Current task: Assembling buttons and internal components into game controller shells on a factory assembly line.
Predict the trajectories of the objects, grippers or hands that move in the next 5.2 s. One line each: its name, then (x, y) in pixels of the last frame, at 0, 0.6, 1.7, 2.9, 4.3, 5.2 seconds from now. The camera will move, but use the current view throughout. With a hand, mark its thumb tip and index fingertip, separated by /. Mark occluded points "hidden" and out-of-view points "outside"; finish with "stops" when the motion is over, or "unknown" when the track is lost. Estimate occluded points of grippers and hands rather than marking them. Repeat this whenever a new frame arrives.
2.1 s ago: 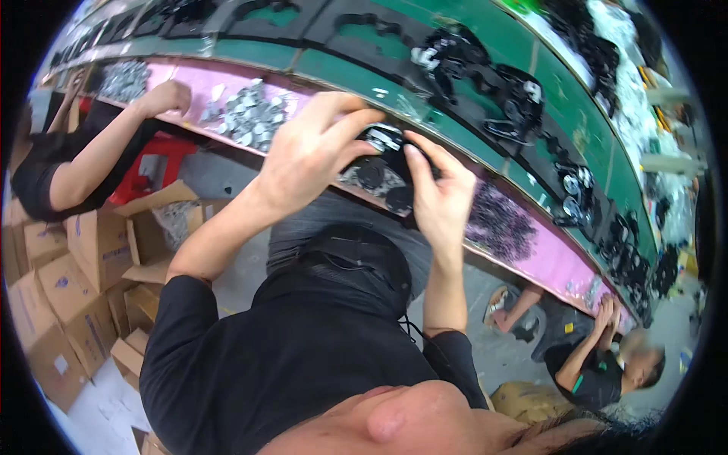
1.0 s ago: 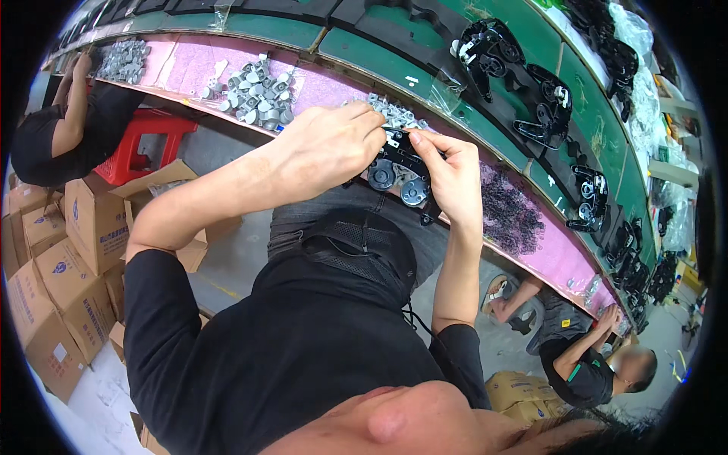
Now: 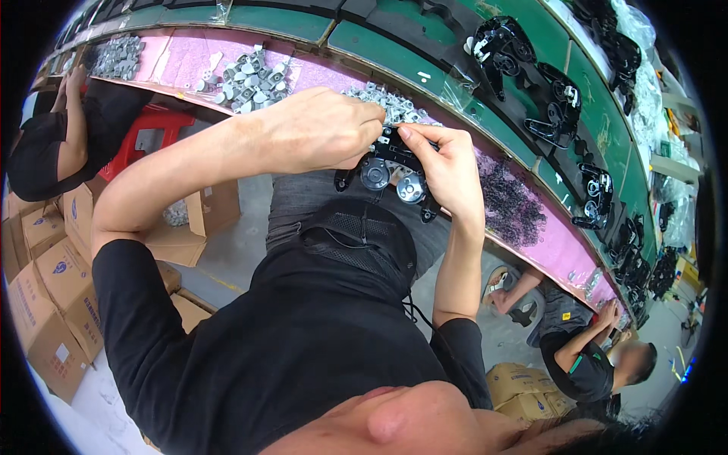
black controller shell: (390, 168) (382, 167) (373, 159) (366, 8) (415, 5) (415, 5)
small gray plastic insert: hidden hidden hidden hidden (303, 85) (352, 124)
small black spring: hidden hidden hidden hidden (395, 112) (364, 116)
left hand: (354, 146)/(354, 132) (343, 144)/(347, 127) (347, 139)/(344, 132) outside (301, 86)/(302, 79) (344, 133)/(343, 122)
right hand: (400, 131)/(396, 126) (391, 131)/(385, 130) (391, 123)/(381, 123) (490, 167)/(490, 168) (402, 115)/(406, 96) (365, 115)/(366, 101)

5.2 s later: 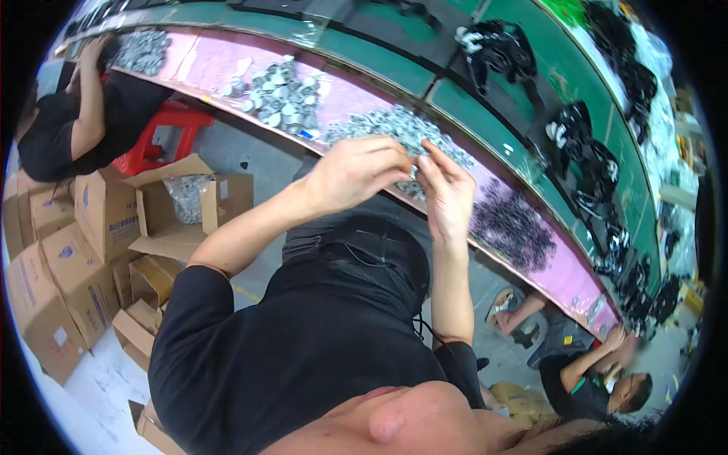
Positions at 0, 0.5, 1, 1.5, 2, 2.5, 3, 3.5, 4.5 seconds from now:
gray trigger button: hidden hidden hidden (304, 112) (364, 112) (378, 123) (380, 125) (379, 126) (303, 115)
small gray plastic insert: (412, 171) (385, 164) (351, 140) (262, 112) (339, 139) (369, 144) (373, 140) (383, 136) hidden
small black spring: (419, 158) (391, 153) (358, 133) hidden hidden hidden hidden hidden hidden
left hand: (402, 179)/(404, 168) (374, 167)/(379, 152) (343, 147)/(349, 128) (260, 117)/(262, 98) (333, 145)/(339, 126) (362, 151)/(370, 135) (361, 142)/(363, 131) (363, 134)/(371, 106) (307, 130)/(305, 103)
right hand: (421, 158)/(421, 141) (394, 154)/(394, 136) (366, 127)/(355, 113) (310, 124)/(314, 109) (376, 118)/(369, 100) (394, 126)/(380, 110) (395, 130)/(384, 112) (395, 133)/(385, 116) outside

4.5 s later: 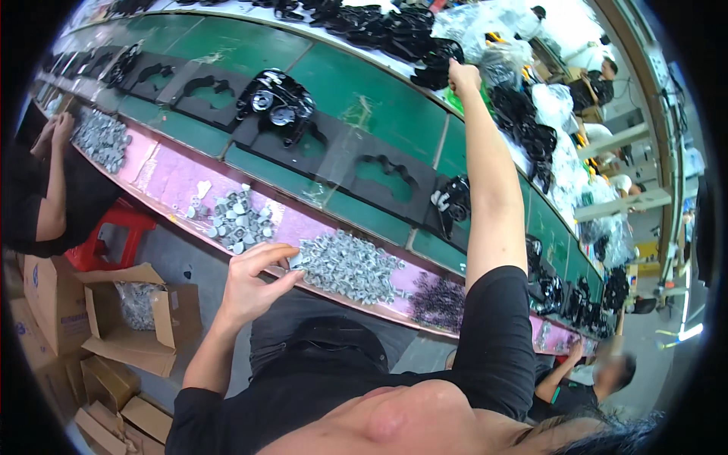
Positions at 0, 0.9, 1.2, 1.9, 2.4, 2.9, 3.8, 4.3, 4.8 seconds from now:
black controller shell: (438, 65) (395, 232) (389, 255) (383, 267) (370, 279) (370, 277) (400, 183) (415, 197) (415, 197)
gray trigger button: (295, 262) (354, 253) (371, 244) (371, 250) (353, 262) (356, 261) (374, 174) hidden hidden
left hand: (299, 275)/(296, 251) (346, 266)/(348, 239) (365, 257)/(371, 235) (362, 258)/(363, 243) (346, 267)/(360, 247) (343, 271)/(342, 261) (372, 192)/(360, 175) (323, 234)/(324, 227) (387, 258)/(384, 256)
right hand: (451, 61)/(454, 75) (421, 228)/(414, 216) (408, 249)/(414, 225) (396, 269)/(403, 248) (392, 272)/(387, 254) (393, 264)/(384, 251) (450, 260)/(445, 245) (410, 275)/(410, 272) (402, 283)/(405, 279)

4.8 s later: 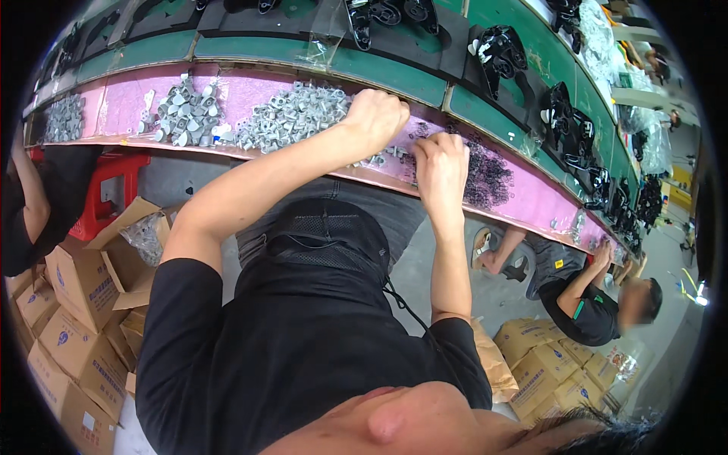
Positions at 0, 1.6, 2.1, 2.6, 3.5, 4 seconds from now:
small gray plastic insert: hidden (386, 126) (370, 109) (365, 106) hidden hidden
small black spring: hidden (394, 124) (403, 127) (397, 116) (420, 127) (419, 121)
left hand: (393, 119)/(390, 117) (389, 135)/(388, 122) (377, 116)/(366, 130) (358, 111)/(353, 105) (360, 112)/(366, 106) (366, 117)/(366, 113)
right hand: (416, 151)/(419, 146) (395, 129)/(396, 113) (400, 135)/(405, 121) (399, 122)/(402, 109) (426, 132)/(423, 118) (422, 127)/(421, 111)

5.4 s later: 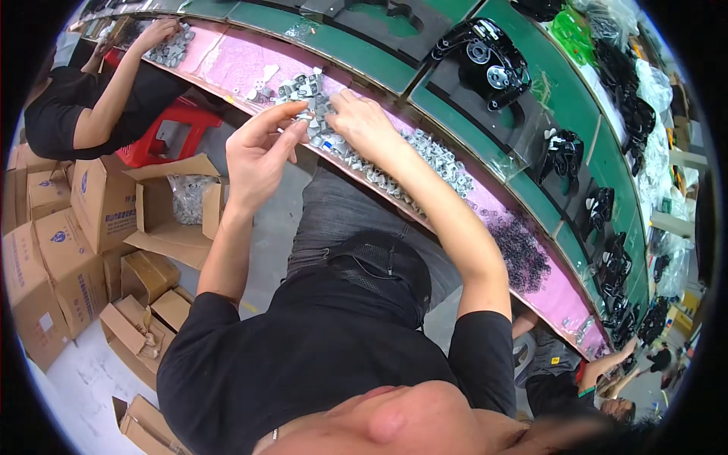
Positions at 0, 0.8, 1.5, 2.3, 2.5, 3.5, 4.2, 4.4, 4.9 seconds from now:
black controller shell: hidden hidden hidden hidden hidden outside (491, 113) (459, 145) (439, 166)
gray trigger button: (326, 111) (407, 139) (419, 150) (419, 151) (422, 154) (362, 139) (403, 123) (438, 126) (434, 139)
small gray plastic insert: (305, 117) (389, 174) (412, 162) (417, 161) (430, 162) hidden hidden hidden hidden
left hand: (301, 126)/(304, 103) (385, 180)/(398, 165) (401, 165)/(407, 153) (406, 163)/(411, 148) (409, 163)/(425, 135) (363, 155)/(369, 129) (396, 140)/(403, 108) (427, 139)/(438, 113) (415, 144)/(424, 128)
right hand: (339, 126)/(339, 123) (412, 145)/(405, 126) (429, 154)/(421, 138) (430, 158)/(424, 141) (434, 154)/(430, 129) outside/(544, 12) (531, 106)/(522, 101) (489, 144)/(490, 123) (461, 172)/(471, 152)

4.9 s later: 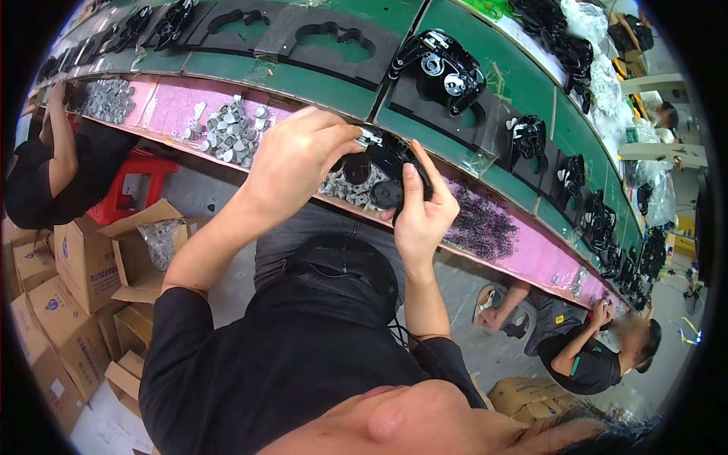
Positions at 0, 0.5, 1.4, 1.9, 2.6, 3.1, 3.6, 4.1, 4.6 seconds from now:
black controller shell: (382, 166) (374, 181) (344, 69) (335, 65) stops
gray trigger button: (367, 139) (353, 154) (308, 69) hidden hidden (339, 61) stops
small gray plastic insert: hidden hidden hidden hidden hidden hidden (409, 182) (396, 188) (382, 180)
small black spring: hidden hidden hidden hidden (437, 178) (447, 185) (442, 178) (408, 171) (388, 171)
left hand: (349, 149)/(355, 130) (341, 168)/(343, 151) (308, 87)/(299, 71) (294, 85)/(293, 69) (385, 188)/(385, 185) (397, 194)/(397, 188) (399, 194)/(399, 190) (388, 189)/(391, 181) (372, 182)/(373, 171)
right hand: (406, 166)/(413, 143) (404, 169)/(400, 152) (459, 178)/(459, 168) (404, 184)/(406, 175) (438, 182)/(444, 167) (447, 191)/(454, 177) (446, 185)/(451, 171) (412, 174)/(413, 161) (390, 171)/(392, 157)

